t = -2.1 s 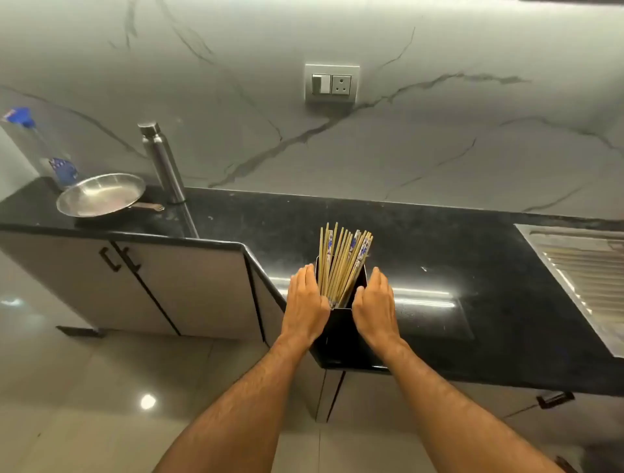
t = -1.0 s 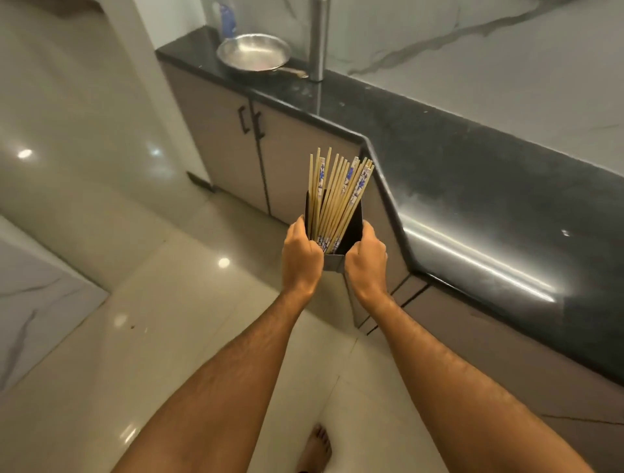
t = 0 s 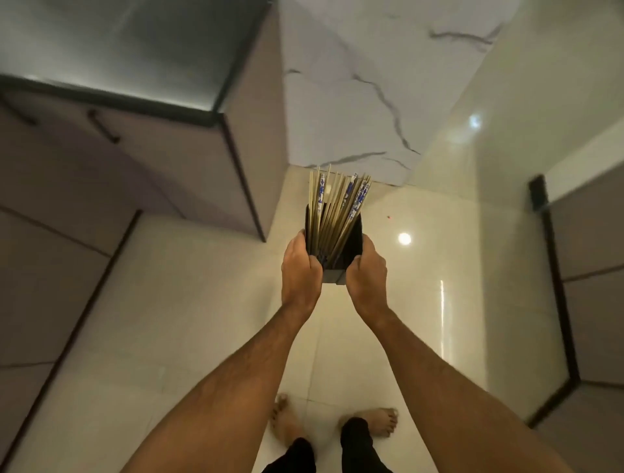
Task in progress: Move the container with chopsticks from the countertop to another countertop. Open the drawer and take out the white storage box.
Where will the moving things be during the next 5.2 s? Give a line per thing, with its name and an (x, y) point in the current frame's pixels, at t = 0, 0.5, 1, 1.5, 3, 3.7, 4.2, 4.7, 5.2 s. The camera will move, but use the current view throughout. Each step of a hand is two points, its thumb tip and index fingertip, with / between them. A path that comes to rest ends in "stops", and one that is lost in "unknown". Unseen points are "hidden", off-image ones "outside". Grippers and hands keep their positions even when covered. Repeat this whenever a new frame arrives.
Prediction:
black chopstick container: (334, 256) (58, 314) outside outside outside stops
left hand: (284, 254)/(291, 235) (15, 341)/(12, 317) outside outside outside outside outside outside outside
right hand: (336, 246)/(329, 236) (14, 302)/(37, 291) outside outside outside outside outside outside outside

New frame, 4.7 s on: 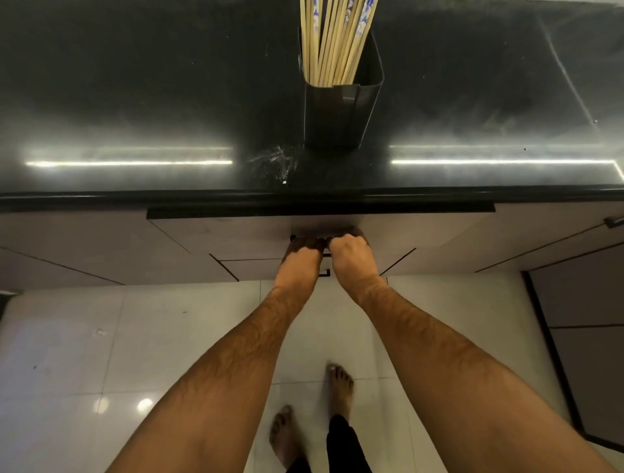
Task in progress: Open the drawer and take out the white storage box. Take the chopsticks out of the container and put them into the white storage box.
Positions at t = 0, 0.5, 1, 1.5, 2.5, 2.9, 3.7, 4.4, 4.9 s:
kitchen drawer: (322, 226) (322, 260) (323, 284) (325, 300) (340, 245) stops
white slotted storage box: hidden (333, 247) (333, 247) (333, 247) (333, 247) (337, 302) (335, 312) (339, 322) (339, 322)
left hand: (320, 257)/(315, 266) (323, 352)/(324, 346) (328, 431)/(323, 421) (336, 470)/(331, 444) (300, 381)/(291, 348) (272, 301)/(264, 292) (287, 311)/(285, 307) (271, 256)/(255, 233) (291, 73)/(265, 42)
right hand: (332, 254)/(331, 252) (339, 340)/(338, 342) (344, 419)/(341, 413) (347, 464)/(344, 451) (426, 376)/(420, 353) (399, 308)/(401, 293) (378, 312)/(388, 300) (412, 267)/(429, 245) (426, 89)/(453, 55)

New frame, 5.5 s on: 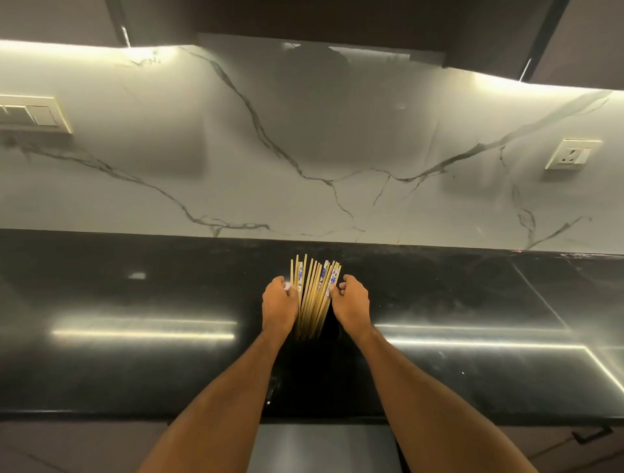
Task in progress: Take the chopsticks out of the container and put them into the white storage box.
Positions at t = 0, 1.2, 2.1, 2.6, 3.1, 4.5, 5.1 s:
bunch of wooden chopsticks: hidden hidden (339, 262) (329, 278) (322, 332) (298, 294) (309, 295)
left hand: (290, 287)/(285, 281) (293, 284)/(296, 286) (293, 234)/(295, 231) (324, 243)/(333, 247) (337, 297)/(346, 296) (290, 276)/(302, 271) (304, 274)/(312, 274)
right hand: (331, 287)/(339, 281) (328, 285)/(328, 288) (345, 239)/(343, 236) (334, 235)/(334, 238) (346, 278)/(348, 283) (326, 325)/(319, 315) (365, 303)/(326, 324)

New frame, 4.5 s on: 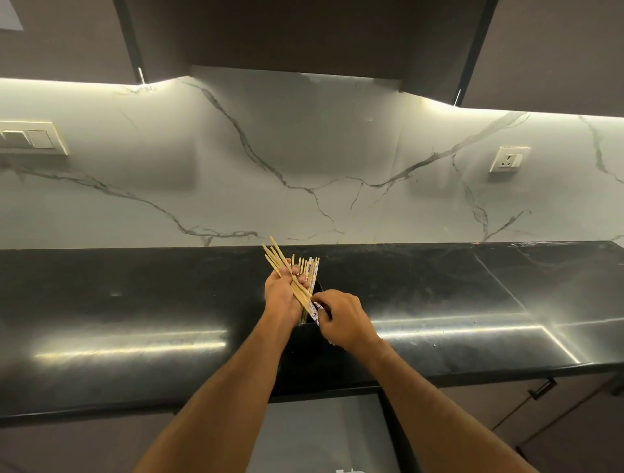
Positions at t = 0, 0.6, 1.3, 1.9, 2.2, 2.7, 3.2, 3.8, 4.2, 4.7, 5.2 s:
bunch of wooden chopsticks: (293, 283) (303, 283) (293, 277) (302, 306) (299, 349) (307, 438) outside outside outside outside outside
left hand: (285, 268)/(295, 263) (298, 265)/(304, 265) (298, 274)/(309, 276) (300, 326)/(289, 340) (301, 356)/(302, 336) (297, 446)/(301, 439) outside outside outside outside (309, 469)/(303, 457)
right hand: (319, 305)/(312, 299) (349, 287)/(318, 308) (305, 298)/(307, 311) (328, 325)/(328, 329) (327, 355)/(329, 351) (332, 443)/(333, 437) outside outside outside outside (330, 464)/(334, 447)

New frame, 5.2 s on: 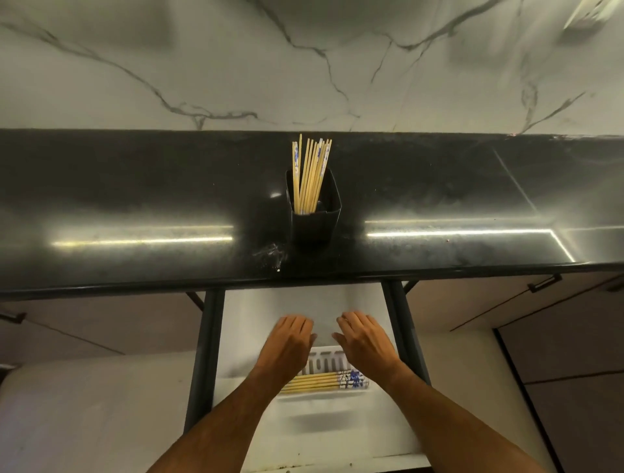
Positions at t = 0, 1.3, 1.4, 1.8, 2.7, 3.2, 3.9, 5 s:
bunch of wooden chopsticks: hidden hidden hidden (325, 173) (330, 155) (326, 141) (326, 194) (323, 200)
left hand: (315, 340)/(310, 331) (298, 156)/(297, 159) (299, 158)/(299, 162) (301, 157)/(301, 159) (299, 135)/(303, 136) (319, 93)/(326, 96) (331, 137)/(343, 148) (312, 157)/(321, 162)
right hand: (335, 336)/(339, 324) (319, 159)/(322, 155) (316, 160)/(319, 155) (326, 154)/(322, 152) (331, 129)/(332, 123) (338, 79)/(337, 71) (337, 137)/(337, 132) (345, 121)/(341, 117)

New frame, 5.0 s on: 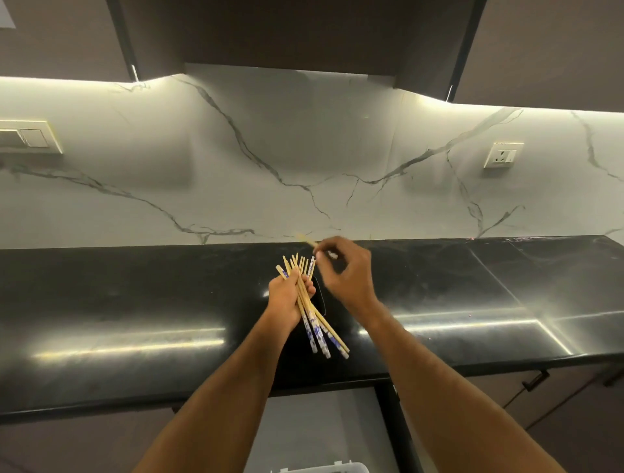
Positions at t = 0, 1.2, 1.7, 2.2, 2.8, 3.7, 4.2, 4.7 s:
bunch of wooden chopsticks: (308, 308) (310, 334) (311, 334) (309, 299) (301, 293) (301, 301) (305, 298) (297, 294)
single wooden chopstick: hidden (318, 293) (330, 281) (319, 247) hidden hidden hidden hidden
left hand: (298, 273)/(306, 276) (329, 291)/(334, 293) (326, 306)/(333, 308) (292, 272)/(298, 272) (283, 277)/(289, 278) (282, 283)/(280, 278) (295, 286)/(295, 280) (300, 293)/(302, 286)
right hand: (320, 252)/(317, 250) (320, 268)/(318, 264) (349, 245)/(343, 249) (351, 240)/(345, 237) (338, 299)/(329, 287) (348, 291)/(337, 297) (364, 288)/(337, 299) (315, 314)/(316, 321)

